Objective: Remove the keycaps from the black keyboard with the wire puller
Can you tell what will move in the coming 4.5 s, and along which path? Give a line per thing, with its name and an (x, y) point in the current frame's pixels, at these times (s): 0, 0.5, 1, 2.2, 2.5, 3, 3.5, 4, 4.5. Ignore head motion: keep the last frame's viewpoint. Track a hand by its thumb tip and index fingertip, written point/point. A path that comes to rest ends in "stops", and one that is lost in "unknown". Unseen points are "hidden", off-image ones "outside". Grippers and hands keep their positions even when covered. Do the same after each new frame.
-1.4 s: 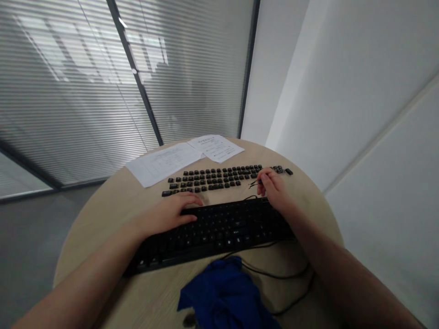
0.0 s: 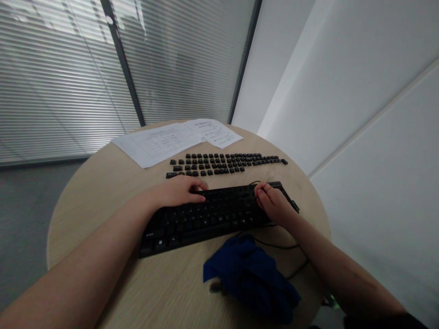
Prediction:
wire keycap puller: (261, 190) (265, 193) (265, 192) (262, 197) (267, 196) stops
right hand: (257, 191)/(256, 197) (260, 192)/(258, 197) (259, 192)/(258, 197) (257, 198)/(256, 203) (261, 194)/(260, 199) (262, 193)/(262, 199) stops

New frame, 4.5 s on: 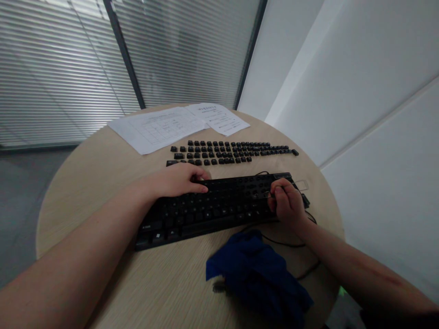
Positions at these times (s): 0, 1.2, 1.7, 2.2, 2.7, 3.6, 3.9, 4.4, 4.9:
wire keycap puller: (279, 192) (267, 184) (278, 188) (282, 185) (290, 183) (277, 197) (274, 197) (275, 197) (274, 194)
left hand: (206, 189)/(208, 186) (206, 190)/(209, 186) (206, 189)/(208, 186) (206, 189)/(208, 186) (206, 189)/(207, 186) (220, 185)/(226, 184) (238, 198)/(252, 200) (240, 202)/(251, 200) (245, 204)/(250, 201)
right hand: (273, 188)/(272, 194) (262, 183)/(260, 189) (274, 182)/(273, 189) (281, 176)/(279, 184) (292, 172)/(288, 184) (267, 201)/(256, 195) (264, 199)/(255, 197) (265, 198)/(256, 197) (264, 197)/(259, 194)

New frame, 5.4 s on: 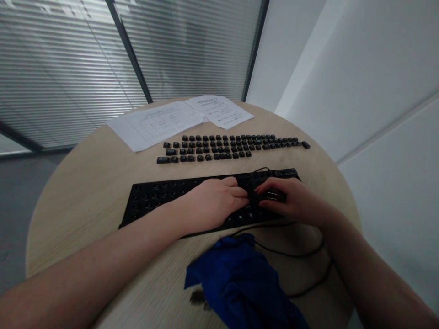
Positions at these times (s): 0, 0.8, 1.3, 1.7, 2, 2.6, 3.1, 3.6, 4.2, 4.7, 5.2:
wire keycap puller: (273, 195) (281, 185) (278, 194) (281, 189) (276, 190) (275, 181) (279, 174) (266, 154) hidden hidden (285, 135)
left hand: (239, 208)/(248, 211) (242, 208)/(247, 211) (236, 206)/(245, 205) (229, 198)/(234, 196) (209, 186)/(207, 189) (201, 184)/(203, 182) stops
right hand: (260, 203)/(257, 196) (265, 191)/(261, 185) (267, 199)/(258, 196) (265, 193)/(262, 187) (258, 195)/(261, 191) (266, 186)/(260, 171) (271, 176)/(266, 172) (260, 157)/(255, 154) (257, 155)/(255, 154) (256, 153)/(253, 152) (276, 130)/(272, 134)

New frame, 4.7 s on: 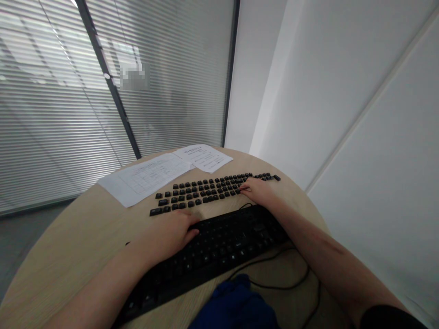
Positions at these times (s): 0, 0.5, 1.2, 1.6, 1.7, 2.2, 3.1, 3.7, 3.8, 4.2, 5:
wire keycap puller: hidden (261, 175) (287, 196) (287, 205) (284, 204) (282, 206) (285, 211) (283, 207) (281, 208) (283, 211) (288, 214)
right hand: (242, 191)/(240, 190) (253, 173)/(251, 175) (282, 198)/(279, 192) (280, 201)/(279, 206) (278, 202)/(277, 206) (275, 205)/(275, 209) (278, 206)/(281, 210) (275, 209)/(278, 213) (275, 210)/(277, 214) (275, 217)/(277, 222) (281, 205)/(285, 211)

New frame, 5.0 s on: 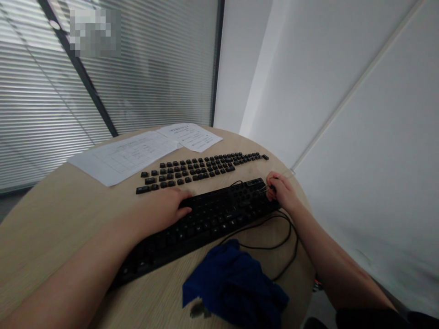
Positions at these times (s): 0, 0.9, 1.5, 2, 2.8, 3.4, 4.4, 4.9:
wire keycap puller: (273, 187) (236, 212) (226, 213) hidden hidden hidden hidden hidden
black keycap: hidden (209, 196) (204, 194) (222, 183) (241, 171) (237, 169) stops
left hand: (189, 207)/(192, 201) (215, 201)/(215, 197) (213, 198)/(208, 197) (216, 199)/(211, 199) (203, 197)/(202, 193) (195, 205)/(191, 209) (197, 211)/(197, 211) (197, 211)/(197, 212)
right hand: (268, 180)/(271, 185) (232, 213)/(230, 221) (221, 212)/(220, 219) (233, 188)/(220, 181) (241, 177)/(240, 174) (241, 172)/(239, 169) (239, 169)/(236, 165) (239, 169)/(235, 167)

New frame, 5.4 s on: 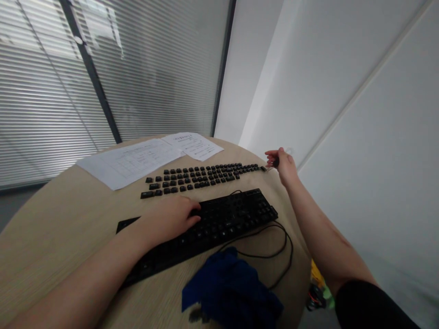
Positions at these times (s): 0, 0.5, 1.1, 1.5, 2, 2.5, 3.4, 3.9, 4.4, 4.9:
wire keycap puller: (276, 161) (271, 186) (270, 188) (270, 189) (270, 190) (269, 192) (271, 191) (270, 191) stops
right hand: (279, 146)/(264, 155) (271, 180)/(266, 181) unknown

